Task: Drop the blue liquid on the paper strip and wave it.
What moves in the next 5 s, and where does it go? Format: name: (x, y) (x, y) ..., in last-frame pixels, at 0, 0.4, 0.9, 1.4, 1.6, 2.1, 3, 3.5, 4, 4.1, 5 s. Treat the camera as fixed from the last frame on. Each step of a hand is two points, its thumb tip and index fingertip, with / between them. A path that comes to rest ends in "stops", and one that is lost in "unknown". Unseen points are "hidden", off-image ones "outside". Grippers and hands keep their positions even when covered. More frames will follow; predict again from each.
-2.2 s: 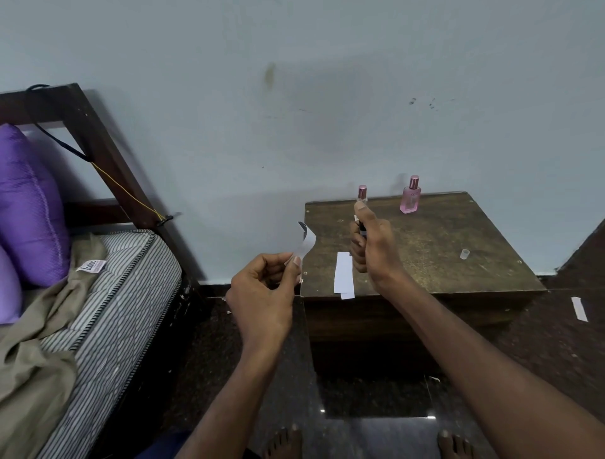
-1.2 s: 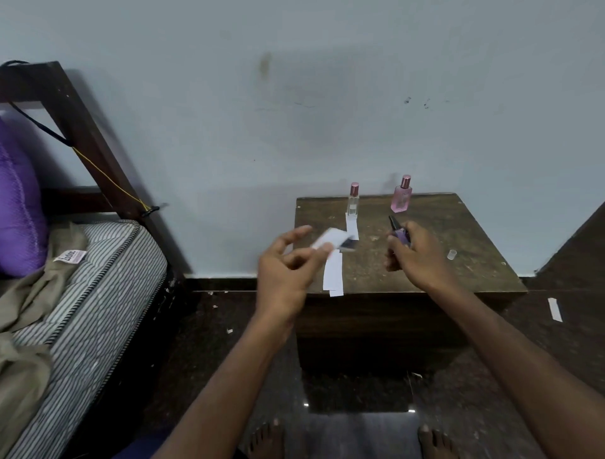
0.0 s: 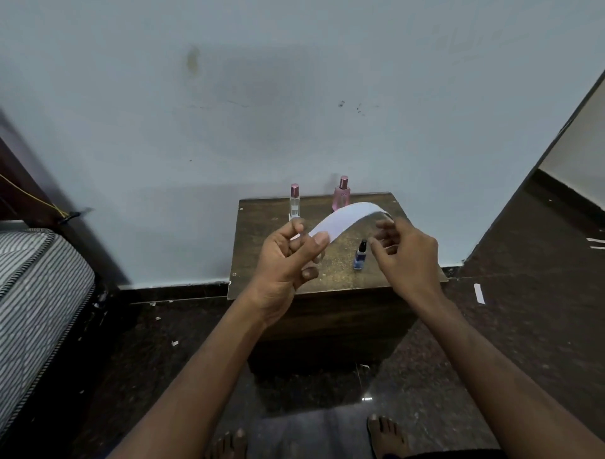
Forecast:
curled white paper strip: (344, 217) (350, 228) (324, 286) (332, 287) (328, 288) (335, 297) (354, 275) (335, 289) (335, 269) (342, 245) (332, 292)
left hand: (327, 237)/(306, 234) (334, 252)/(304, 252) (324, 301)/(296, 300) (312, 297)/(305, 282) (304, 292)/(301, 284) (306, 300)/(303, 297) (329, 282)/(325, 284) (323, 295)/(316, 295) (325, 276)/(320, 280) (317, 269)/(314, 280) (331, 297)/(324, 297)
right hand: (371, 241)/(378, 226) (372, 263)/(368, 265) (388, 270)/(350, 285) (360, 276)/(354, 277) (356, 286)/(354, 282) (375, 285)/(371, 282) (362, 321)/(370, 272) (363, 319)/(369, 275) stops

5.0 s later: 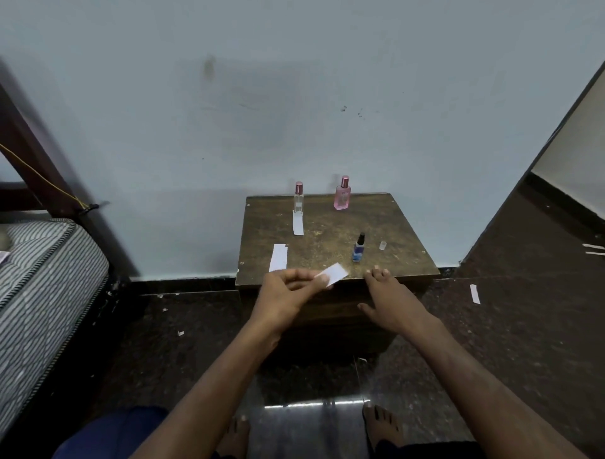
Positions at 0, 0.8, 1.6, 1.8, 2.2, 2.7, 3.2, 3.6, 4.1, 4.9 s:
curled white paper strip: (332, 274) (363, 256) (321, 246) (338, 258) (358, 247) (332, 263) (323, 272) (337, 261) (333, 232) (342, 272)
left hand: (331, 278)/(324, 279) (334, 263)/(329, 274) (321, 255)/(322, 261) (334, 264)/(328, 271) (334, 259)/(328, 268) (331, 270)/(330, 271) (322, 274)/(316, 275) (328, 270)/(321, 276) (315, 260)/(309, 269) (318, 278)/(314, 279)
right hand: (359, 302)/(368, 266) (357, 300)/(367, 266) (356, 299)/(368, 263) (356, 301)/(369, 264) (356, 300)/(369, 263) (356, 300)/(368, 263) (356, 301)/(368, 262) (357, 301)/(368, 262) (357, 301)/(369, 264) (368, 254)/(355, 266)

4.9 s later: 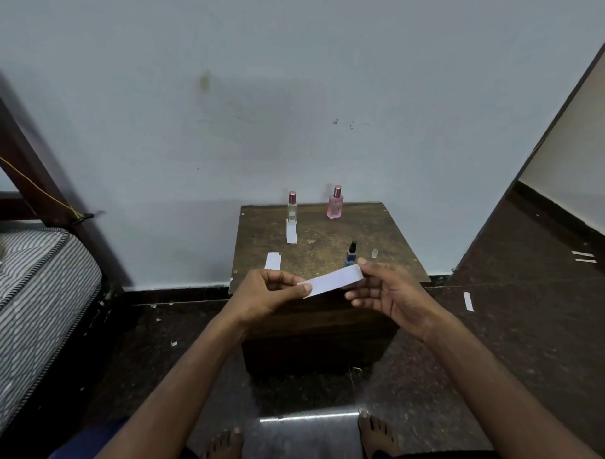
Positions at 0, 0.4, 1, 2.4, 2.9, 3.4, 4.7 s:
curled white paper strip: (333, 280) (331, 280) (323, 285) (320, 243) (326, 250) (267, 216) (315, 269)
left hand: (309, 286)/(306, 287) (304, 279)/(303, 278) (300, 278)/(298, 278) (298, 261)/(303, 257) (307, 256)/(307, 250) (256, 235)/(253, 231) (311, 283)/(301, 285)
right hand: (358, 261)/(346, 274) (357, 277)/(355, 276) (352, 284)/(351, 282) (357, 318)/(366, 275) (357, 315)/(366, 274) (355, 314)/(367, 276) (351, 313)/(365, 277)

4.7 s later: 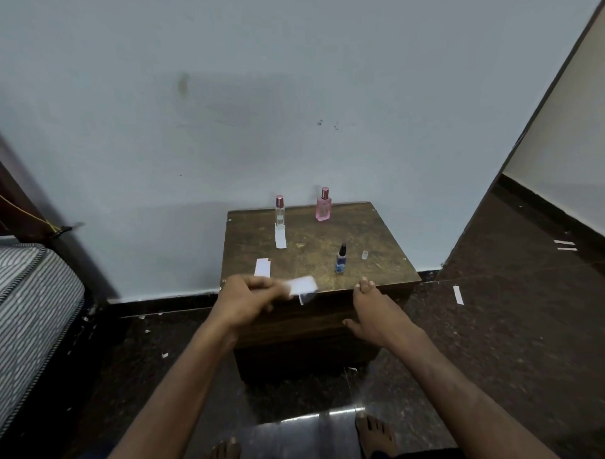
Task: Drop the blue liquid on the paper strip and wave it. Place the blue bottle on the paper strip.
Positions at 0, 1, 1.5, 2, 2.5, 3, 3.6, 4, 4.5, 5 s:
curled white paper strip: (302, 286) (330, 290) (323, 263) (323, 250) (326, 241) (328, 238) (328, 238) (328, 238) (328, 238) (324, 246)
small clear cap: (365, 255) (365, 255) (365, 255) (365, 255) (358, 243) (350, 231) (341, 246) (340, 249) (341, 243) (344, 239)
left hand: (301, 291)/(291, 293) (301, 289)/(303, 286) (308, 266)/(311, 265) (310, 252)/(310, 249) (316, 246)/(316, 244) (345, 259)/(336, 240) (345, 257)/(342, 245) (343, 257)/(339, 249) (341, 251)/(336, 245) (321, 245)/(314, 234)
right hand: (344, 317)/(356, 279) (344, 311)/(355, 288) (353, 277)/(362, 282) (366, 253)/(357, 235) (360, 248)/(355, 244) (349, 231)/(351, 224) (340, 249)/(343, 241) (340, 250)/(345, 246) (359, 228)/(364, 225) (341, 230)/(346, 222)

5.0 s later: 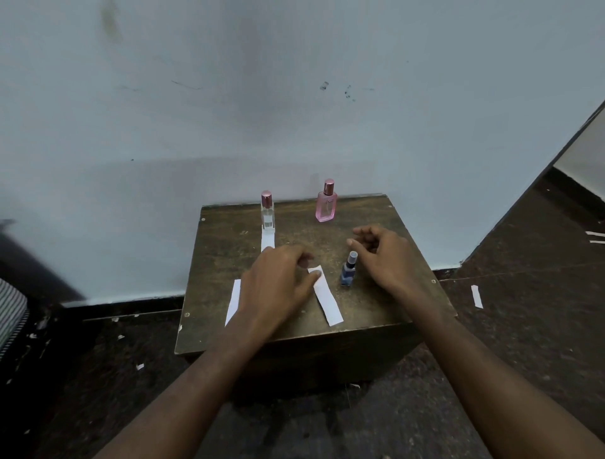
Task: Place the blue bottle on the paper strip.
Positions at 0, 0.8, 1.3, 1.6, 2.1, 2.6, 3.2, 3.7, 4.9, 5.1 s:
small blue spray bottle: (349, 270) (349, 270) (349, 270) (347, 271) (342, 266) (346, 248) (317, 211) stops
curled white paper strip: (326, 296) (325, 295) (327, 293) (319, 271) (317, 245) stops
small clear cap: (353, 256) (353, 256) (353, 256) (352, 257) (346, 254) (354, 233) (321, 201) (318, 200) stops
pink perfume bottle: (325, 206) (348, 205) stops
metallic pink cap: (329, 186) (352, 188) stops
left hand: (322, 267)/(312, 249) (317, 273)/(308, 258) (328, 286)/(310, 264) (318, 265)/(308, 244) (313, 241)/(304, 228) (313, 237)/(302, 222) (319, 251)/(306, 233) (318, 250)/(304, 232) (238, 253)/(240, 248) (228, 268)/(225, 259)
right hand: (350, 241)/(356, 228) (339, 212)/(349, 217) (372, 247)/(368, 239) (354, 279)/(347, 253) (337, 282)/(339, 253) (338, 261)/(344, 244) (322, 220)/(321, 210) (320, 219)/(319, 204) (251, 320)/(250, 304) (223, 357)/(228, 318)

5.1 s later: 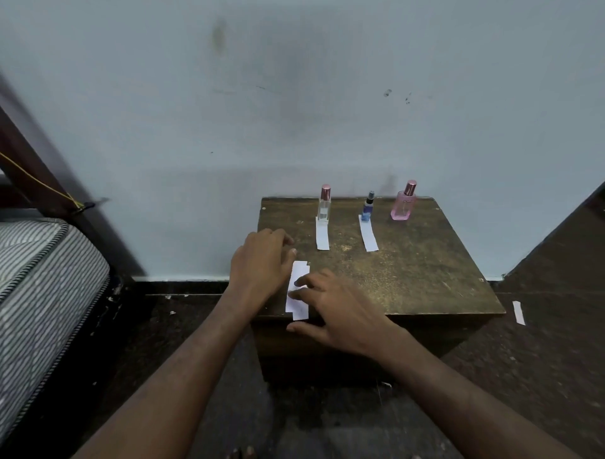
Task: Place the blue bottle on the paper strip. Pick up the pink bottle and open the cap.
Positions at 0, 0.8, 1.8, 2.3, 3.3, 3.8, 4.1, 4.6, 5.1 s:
pink perfume bottle: (403, 206) (403, 206) (403, 206) (403, 206) (402, 207) (395, 256) (377, 253) (373, 260) (373, 258)
metallic pink cap: (410, 188) (410, 188) (410, 188) (410, 188) (409, 189) (401, 231) (383, 228) (390, 235) (433, 247)
flat white paper strip: (298, 289) (291, 283) (309, 263) (359, 283) (370, 289) stops
left hand: (293, 248)/(290, 240) (273, 281)/(266, 270) (296, 293)/(288, 272) (303, 271)/(295, 252) (364, 265)/(354, 250) (395, 262)/(398, 244) (381, 257)/(380, 245) (375, 266)/(375, 255) (371, 260)/(368, 250)
right hand: (290, 321)/(292, 291) (274, 314)/(281, 296) (312, 265)/(311, 257) (368, 309)/(365, 301) (401, 211)/(409, 204) (393, 267)/(399, 253) (383, 260)/(393, 234) (382, 241)/(384, 233) (421, 258)/(430, 253)

